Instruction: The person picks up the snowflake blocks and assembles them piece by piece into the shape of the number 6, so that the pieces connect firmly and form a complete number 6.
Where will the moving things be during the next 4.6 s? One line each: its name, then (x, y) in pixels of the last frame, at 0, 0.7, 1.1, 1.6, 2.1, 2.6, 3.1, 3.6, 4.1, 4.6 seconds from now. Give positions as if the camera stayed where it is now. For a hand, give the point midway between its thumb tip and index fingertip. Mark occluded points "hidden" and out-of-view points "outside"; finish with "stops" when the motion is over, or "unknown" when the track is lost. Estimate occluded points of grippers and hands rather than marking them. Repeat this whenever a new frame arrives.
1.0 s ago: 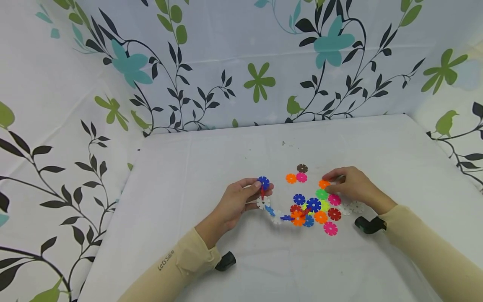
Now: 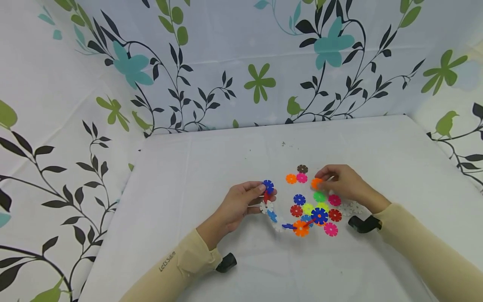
curved chain of multicolored snowflake blocks: (278, 225) (278, 233) (283, 236) (286, 236) (286, 239) (284, 238) (276, 226) (273, 218) (270, 216) (265, 214)
orange snowflake block: (317, 185) (294, 183) (290, 183) (290, 183) (289, 189) (287, 192) (276, 187) (272, 182) (265, 180) (260, 178)
left hand: (264, 188) (273, 191) (275, 193) (277, 193) (279, 195) (276, 193) (267, 189) (265, 185) (259, 182) (256, 180)
right hand: (312, 183) (292, 182) (288, 184) (288, 185) (289, 192) (287, 192) (299, 178) (314, 174) (320, 175) (323, 171)

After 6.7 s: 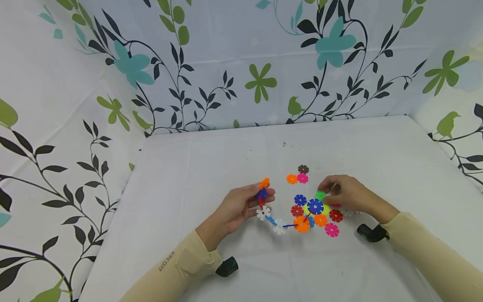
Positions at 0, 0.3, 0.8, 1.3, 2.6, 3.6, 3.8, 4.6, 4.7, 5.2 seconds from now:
curved chain of multicolored snowflake blocks: (271, 221) (267, 224) (277, 231) (278, 230) (274, 229) (269, 229) (267, 228) (263, 222) stops
orange snowflake block: (265, 184) (269, 186) (279, 191) (283, 193) (284, 194) (275, 200) (270, 196) (256, 186) (256, 185) (251, 183)
green snowflake block: (321, 195) (321, 196) (311, 188) (300, 188) (292, 188) (283, 192) (277, 188) (263, 178) (262, 177) (255, 173)
left hand: (261, 187) (264, 190) (273, 194) (277, 195) (278, 196) (276, 192) (271, 189) (259, 179) (258, 179) (251, 175)
right hand: (316, 196) (316, 194) (309, 185) (299, 186) (292, 189) (284, 189) (289, 180) (318, 157) (319, 157) (314, 162)

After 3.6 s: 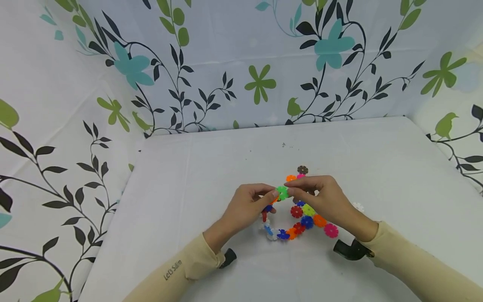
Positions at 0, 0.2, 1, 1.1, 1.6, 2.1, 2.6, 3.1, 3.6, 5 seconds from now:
curved chain of multicolored snowflake blocks: (269, 230) (267, 228) (263, 222) (264, 222) (262, 220) (258, 215) (255, 216) (258, 221) (263, 226) (265, 233)
orange snowflake block: (275, 200) (269, 196) (256, 186) (255, 185) (251, 184) (245, 179) (244, 180) (248, 184) (254, 189) (264, 196)
green snowflake block: (282, 193) (276, 189) (262, 179) (261, 178) (255, 174) (249, 169) (248, 170) (253, 174) (260, 180) (270, 189)
dark blue snowflake block: (299, 201) (299, 201) (299, 201) (299, 201) (299, 201) (299, 201) (299, 201) (299, 201) (300, 200) (286, 187)
left hand: (276, 193) (270, 190) (259, 180) (258, 180) (251, 176) (244, 171) (243, 171) (247, 176) (255, 181) (265, 189)
right hand: (283, 189) (288, 181) (317, 158) (318, 158) (313, 163) (301, 177) (297, 195) (298, 199) (297, 198) (285, 188)

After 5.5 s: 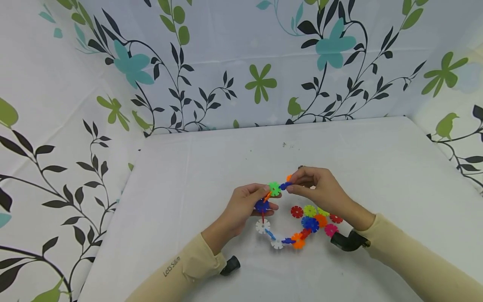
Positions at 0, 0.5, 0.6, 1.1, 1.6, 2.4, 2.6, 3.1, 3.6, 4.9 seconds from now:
curved chain of multicolored snowflake blocks: (270, 234) (273, 232) (273, 232) (269, 233) (266, 234) (261, 230) (260, 224) (259, 219) (257, 213) (259, 207)
orange snowflake block: (267, 196) (273, 199) (273, 199) (272, 203) (267, 205) (258, 200) (255, 196) (252, 193) (249, 187) (253, 194)
green snowflake block: (274, 189) (277, 190) (277, 190) (278, 194) (273, 199) (263, 193) (259, 188) (255, 182) (253, 177) (257, 182)
dark blue snowflake block: (286, 185) (289, 187) (289, 187) (287, 192) (281, 193) (269, 186) (266, 182) (261, 177) (258, 171) (267, 180)
left hand: (268, 189) (271, 191) (271, 191) (271, 195) (270, 188) (261, 185) (258, 181) (252, 177) (248, 173) (256, 182)
right hand: (284, 187) (287, 188) (287, 189) (286, 192) (283, 193) (314, 175) (322, 172) (337, 171) (338, 177) (327, 201)

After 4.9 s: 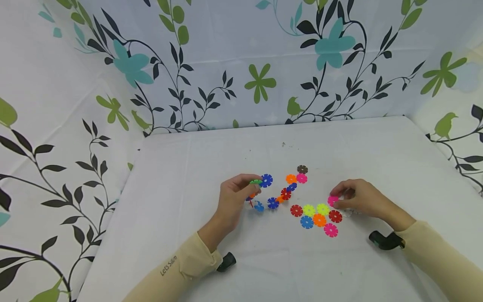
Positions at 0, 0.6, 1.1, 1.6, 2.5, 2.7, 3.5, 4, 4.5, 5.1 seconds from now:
curved chain of multicolored snowflake blocks: (258, 206) (262, 211) (262, 213) (262, 213) (262, 214) (262, 214) (259, 214) (256, 215) (254, 216) (254, 224)
green snowflake block: (256, 182) (259, 184) (261, 186) (263, 189) (264, 189) (265, 190) (252, 186) (248, 186) (251, 191) (250, 192)
dark blue snowflake block: (266, 180) (270, 181) (272, 184) (275, 185) (276, 187) (276, 189) (266, 187) (259, 184) stops
pink snowflake block: (334, 200) (324, 187) (302, 187) (292, 182) (287, 185) (285, 186) (275, 183) (267, 177) stops
left hand: (256, 182) (256, 183) (266, 185) (268, 186) (269, 187) (270, 188) (265, 181) (258, 176) (256, 175) (256, 182)
right hand: (326, 201) (320, 186) (301, 186) (291, 182) (287, 184) (286, 185) (285, 180) (312, 171) (338, 171) (348, 195)

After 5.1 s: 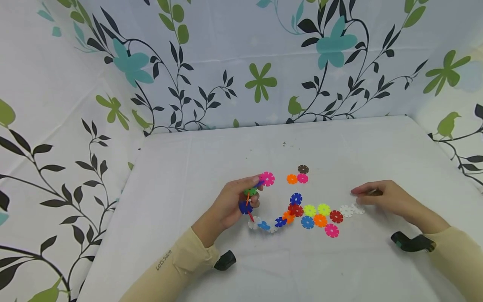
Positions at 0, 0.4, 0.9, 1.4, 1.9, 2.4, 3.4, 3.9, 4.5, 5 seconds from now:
curved chain of multicolored snowflake blocks: (254, 224) (254, 233) (253, 236) (255, 237) (257, 238) (258, 239) (259, 241) (261, 241) stops
orange snowflake block: (248, 200) (249, 206) (250, 208) (251, 210) (252, 210) (253, 211) (253, 212) (255, 213) stops
green snowflake block: (251, 192) (253, 196) (253, 199) (254, 202) (256, 204) (258, 204) (258, 204) (261, 204) stops
dark blue snowflake block: (259, 185) (261, 192) (262, 195) (263, 198) (263, 199) (265, 199) (265, 199) (268, 199) stops
pink snowflake block: (268, 179) (271, 186) (271, 190) (272, 192) (271, 191) (273, 192) (274, 192) (275, 193) (277, 194) (278, 195)
white snowflake block: (358, 208) (358, 208) (357, 207) (356, 206) (344, 193) (315, 191) (284, 194) (286, 195) (287, 197) (287, 200)
left hand: (257, 182) (258, 185) (260, 189) (263, 191) (264, 190) (266, 192) (267, 193) (269, 194) stops
right hand: (349, 195) (350, 206) (350, 206) (350, 205) (340, 192) (310, 191) (283, 199) stops

